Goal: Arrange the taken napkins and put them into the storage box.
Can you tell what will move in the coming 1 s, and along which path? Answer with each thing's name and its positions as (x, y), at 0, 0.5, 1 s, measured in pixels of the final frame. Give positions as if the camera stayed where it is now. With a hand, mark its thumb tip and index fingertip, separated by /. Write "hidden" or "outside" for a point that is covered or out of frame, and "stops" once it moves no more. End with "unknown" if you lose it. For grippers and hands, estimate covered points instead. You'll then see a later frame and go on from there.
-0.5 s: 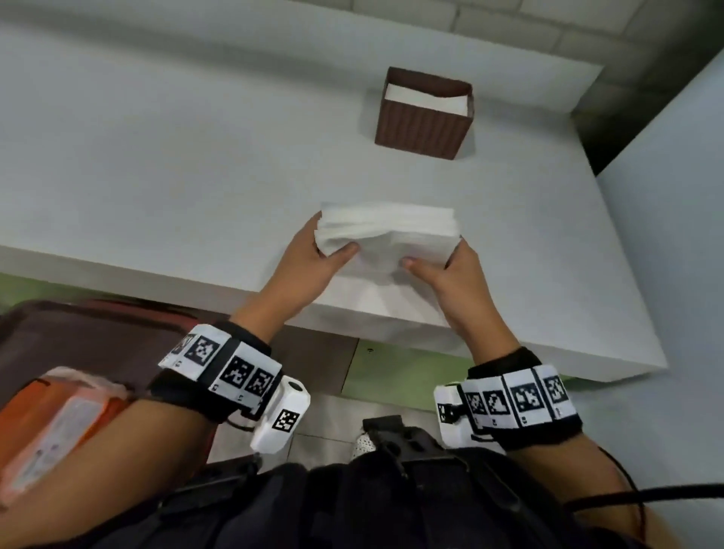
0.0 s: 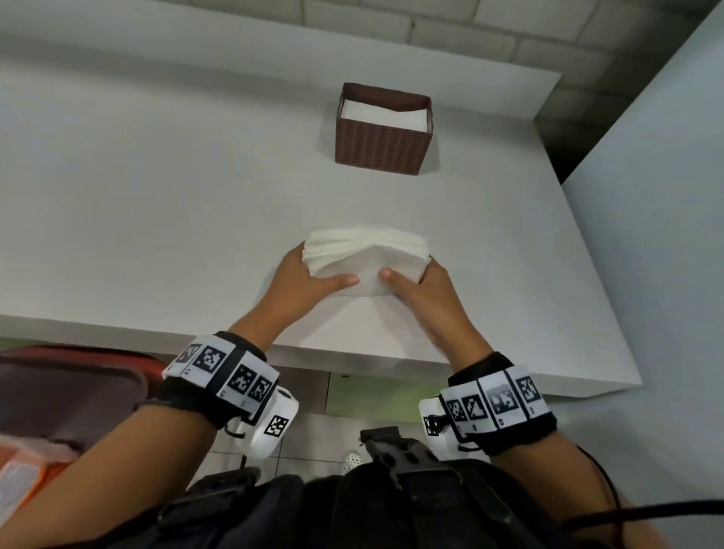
stack of white napkins: (366, 256) (401, 224) (401, 96)
left hand: (358, 276)/(340, 241) (370, 213)/(341, 193) (369, 91)/(376, 78)
right hand: (382, 268)/(390, 251) (428, 215)/(452, 194) (427, 105)/(428, 81)

